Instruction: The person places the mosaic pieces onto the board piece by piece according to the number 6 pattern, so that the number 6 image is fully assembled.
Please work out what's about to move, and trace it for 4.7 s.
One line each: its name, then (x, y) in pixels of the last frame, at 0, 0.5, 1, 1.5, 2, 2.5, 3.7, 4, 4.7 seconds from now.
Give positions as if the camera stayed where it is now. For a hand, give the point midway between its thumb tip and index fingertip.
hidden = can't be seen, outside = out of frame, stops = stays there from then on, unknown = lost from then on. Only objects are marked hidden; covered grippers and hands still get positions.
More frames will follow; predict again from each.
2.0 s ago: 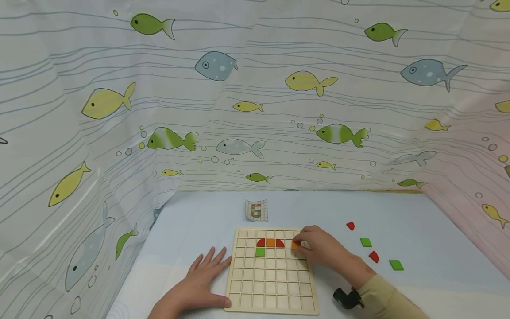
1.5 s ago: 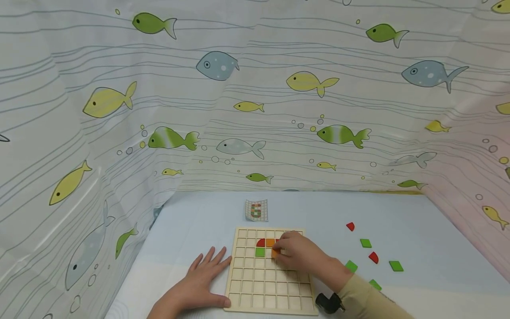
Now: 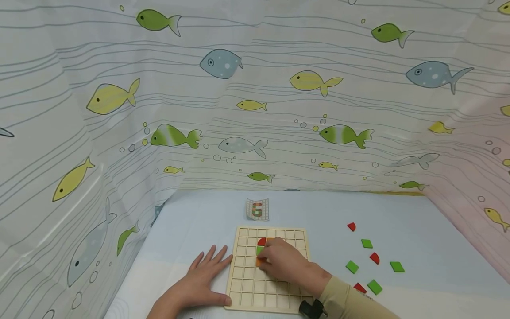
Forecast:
green square tile: (352, 267) (352, 267) (352, 267) (352, 267) (352, 267) (352, 267) (354, 266) (353, 265) (335, 258)
right hand: (252, 267) (252, 269) (272, 258) (304, 259) (326, 262) (339, 266) (345, 273) (343, 272) (326, 264)

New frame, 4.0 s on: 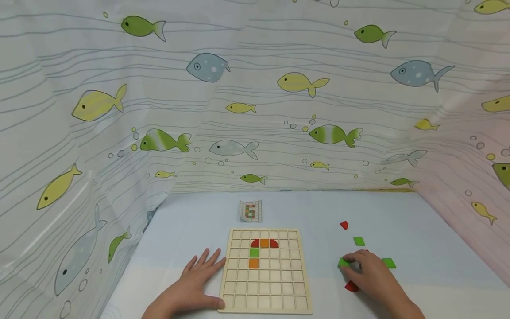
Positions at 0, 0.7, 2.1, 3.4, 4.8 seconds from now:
green square tile: (344, 263) (326, 257) (269, 260) (264, 264) (264, 264)
right hand: (336, 270) (318, 263) (262, 265) (257, 268) (335, 251)

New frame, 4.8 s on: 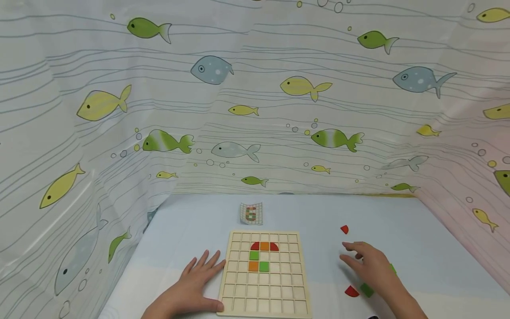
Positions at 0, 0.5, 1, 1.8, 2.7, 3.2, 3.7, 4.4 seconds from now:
red quarter-circle tile: hidden hidden (368, 258) (365, 257) (334, 256) (314, 255) (298, 258) (279, 264)
right hand: (336, 254) (360, 256) (359, 263) (356, 262) (324, 261) (305, 260) (289, 262) (269, 268)

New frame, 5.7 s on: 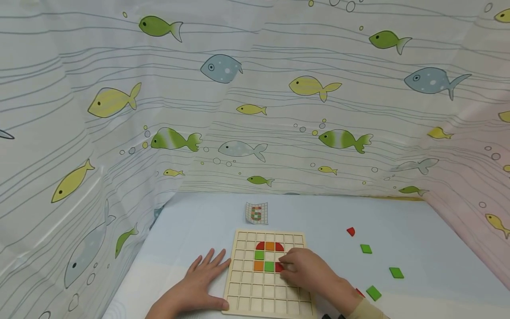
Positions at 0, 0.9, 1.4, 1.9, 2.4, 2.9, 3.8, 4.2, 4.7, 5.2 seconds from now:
green square tile: (374, 293) (374, 293) (374, 293) (374, 293) (374, 293) (374, 288) (369, 283) (352, 277) (328, 277) (304, 278)
right hand: (274, 271) (322, 273) (341, 277) (358, 287) (362, 295) (365, 296) (360, 290) (343, 283) (320, 283) (296, 283)

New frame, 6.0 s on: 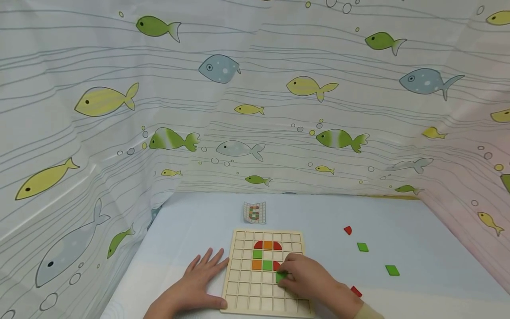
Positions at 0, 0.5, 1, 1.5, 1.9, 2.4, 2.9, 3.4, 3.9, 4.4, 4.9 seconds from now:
red quarter-circle tile: (356, 292) (356, 292) (356, 292) (356, 292) (356, 292) (356, 292) (355, 290) (351, 291) (348, 291) (347, 290) (334, 286)
right hand: (272, 283) (269, 284) (269, 285) (295, 278) (326, 273) (345, 284) (347, 295) (342, 296) (338, 298) (337, 298) (325, 295)

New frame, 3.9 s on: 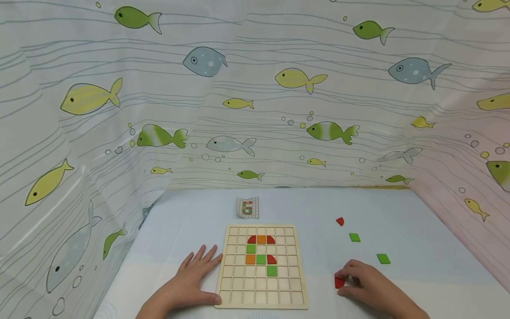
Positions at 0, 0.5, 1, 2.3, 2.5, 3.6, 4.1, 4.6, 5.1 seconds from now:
red quarter-circle tile: (339, 282) (338, 281) (326, 278) (273, 283) stops
right hand: (330, 289) (329, 289) (317, 287) (264, 290) (262, 290) (261, 288) (264, 286) (293, 269) (325, 256)

